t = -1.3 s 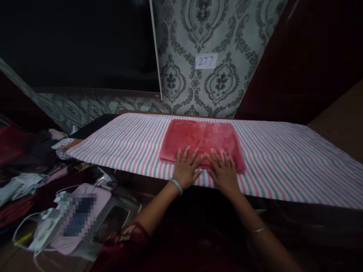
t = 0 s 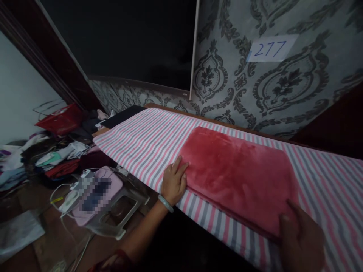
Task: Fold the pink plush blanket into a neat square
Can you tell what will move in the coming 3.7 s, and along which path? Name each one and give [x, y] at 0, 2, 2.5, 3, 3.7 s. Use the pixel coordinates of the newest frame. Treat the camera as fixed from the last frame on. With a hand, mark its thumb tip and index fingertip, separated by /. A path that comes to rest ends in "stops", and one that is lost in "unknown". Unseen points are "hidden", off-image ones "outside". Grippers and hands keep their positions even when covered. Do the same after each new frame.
pink plush blanket: [235, 174] [218, 176] [238, 179] [229, 194] [229, 174]
left hand: [184, 174]/[188, 164] [190, 161]/[186, 148] unknown

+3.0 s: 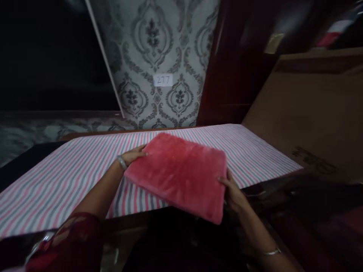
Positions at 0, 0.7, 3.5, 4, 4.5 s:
pink plush blanket: [180, 172] [174, 160] hidden hidden hidden
left hand: [152, 154]/[154, 145] [152, 134]/[153, 123] outside outside outside

